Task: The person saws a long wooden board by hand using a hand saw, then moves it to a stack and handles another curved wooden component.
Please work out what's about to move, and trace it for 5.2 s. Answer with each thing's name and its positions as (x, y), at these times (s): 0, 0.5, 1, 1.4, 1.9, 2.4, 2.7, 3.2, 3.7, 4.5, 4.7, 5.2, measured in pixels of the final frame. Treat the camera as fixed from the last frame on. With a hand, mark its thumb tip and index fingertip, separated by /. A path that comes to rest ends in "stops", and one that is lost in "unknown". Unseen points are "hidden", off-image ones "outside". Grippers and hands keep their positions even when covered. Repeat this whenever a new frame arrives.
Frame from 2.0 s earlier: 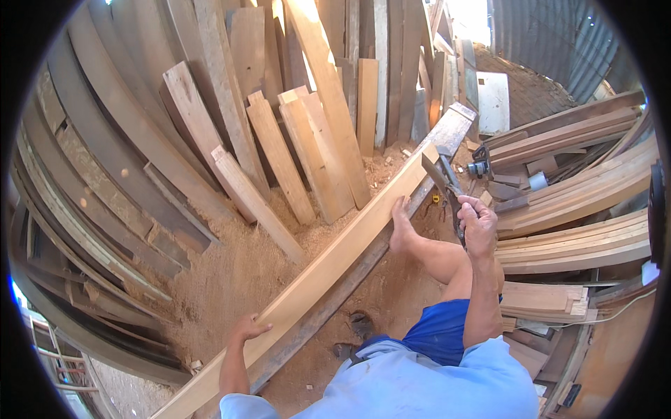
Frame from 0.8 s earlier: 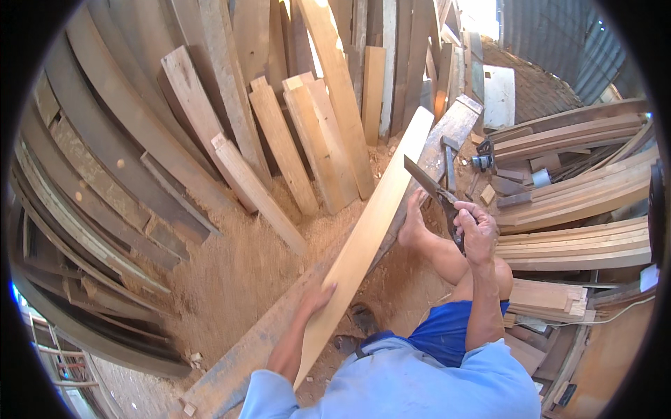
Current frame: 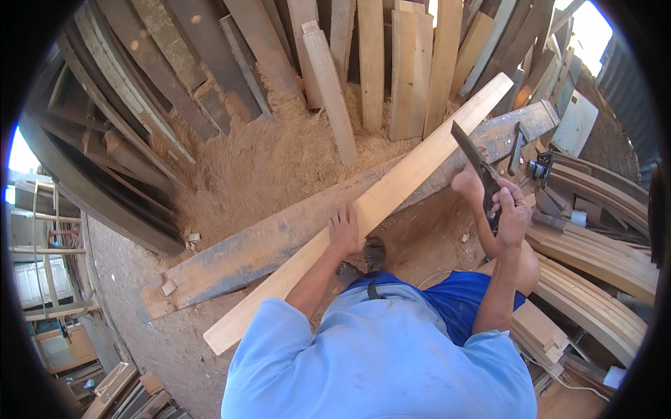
long pale wooden board: (373, 206) (360, 252) (359, 260) (370, 256) (384, 282) (384, 284) (384, 283) (385, 284) (386, 285) (388, 283) stops
hand saw with dark handle: (481, 170) (399, 177) (376, 183) (352, 220) (364, 253) (369, 254) (370, 256) (369, 259) (366, 260) (370, 257) (373, 257) (375, 259)
left hand: (360, 242)/(348, 206) (347, 295)/(331, 264) (352, 284)/(330, 260) (369, 268)/(352, 259) (379, 299)/(365, 292) (377, 292)/(369, 276) (377, 291)/(372, 275) (378, 291)/(376, 274) (379, 290)/(377, 275) (380, 289)/(379, 272) stops
right hand: (502, 188)/(497, 179) (438, 187)/(430, 173) (413, 192)/(408, 177) (393, 242)/(381, 217) (387, 257)/(382, 243) (387, 246)/(386, 240) (387, 248)/(387, 243) (384, 250)/(385, 246) (378, 252)/(380, 249) (383, 246)/(384, 246) (388, 248)/(388, 249) (390, 252)/(389, 251)

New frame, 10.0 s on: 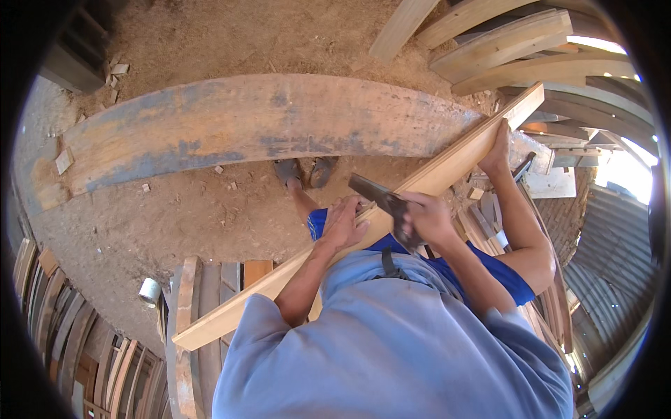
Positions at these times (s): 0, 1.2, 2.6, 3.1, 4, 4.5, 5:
long pale wooden board: (376, 223) (376, 221) (375, 219) (380, 206) (357, 164) (370, 160) (379, 156)
hand saw with dark handle: (388, 202) (411, 218) (398, 206) (474, 222) (516, 161) (521, 146) (527, 149)
left hand: (366, 224)/(363, 202) (365, 221)/(359, 201) (366, 217)/(359, 197) (363, 212)/(354, 186) (279, 207)/(276, 180) (272, 199)/(286, 168) (269, 192)/(286, 164)
right hand: (415, 206)/(402, 202) (435, 221)/(421, 213) (419, 214)/(407, 206) (512, 259)/(505, 234) (536, 210)/(532, 185) (541, 199)/(533, 177) (536, 193)/(531, 173)

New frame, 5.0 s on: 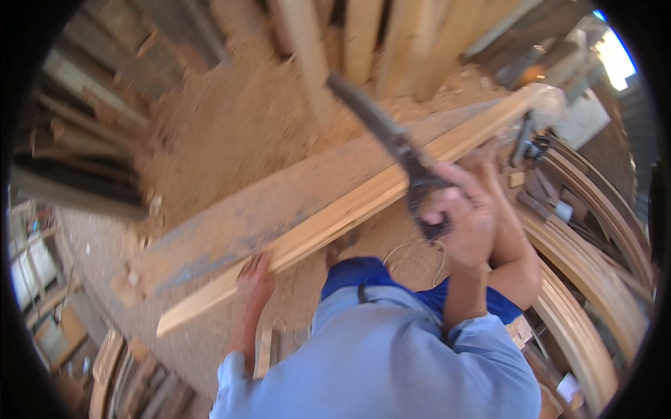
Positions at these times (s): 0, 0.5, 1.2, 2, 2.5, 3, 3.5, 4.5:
long pale wooden board: (346, 213) (415, 166) (411, 158) (404, 157) (414, 163) (407, 177) (410, 188) (400, 219)
hand saw with dark handle: (402, 150) (412, 177) (390, 191) (342, 218) (347, 237) (341, 238) (318, 281) (331, 288)
left hand: (266, 273)/(267, 251) (357, 227)/(351, 206) (311, 285)/(291, 257) (280, 270)/(266, 240) (329, 248)/(309, 216) (297, 277)/(277, 263) (329, 257)/(311, 240) (342, 277)/(325, 260)
right hand: (444, 191)/(434, 168) (447, 229)/(435, 200) (420, 237)/(408, 209) (374, 254)/(359, 229) (379, 267)/(366, 243) (391, 275)/(380, 249) (350, 302)/(346, 276) (358, 303)/(355, 279)

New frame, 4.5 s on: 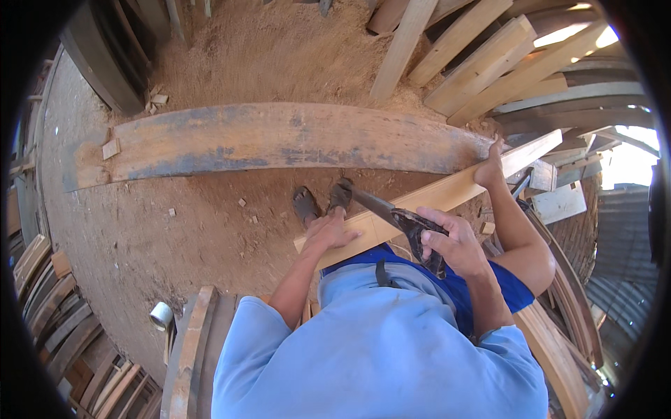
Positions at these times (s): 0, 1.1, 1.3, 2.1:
hand saw with dark handle: (396, 217) (408, 201) stops
left hand: (359, 233)/(342, 212) (370, 240)/(372, 220) stops
right hand: (429, 233)/(420, 216) (437, 207)/(429, 202) (433, 208)/(427, 204) (431, 209)/(423, 206)

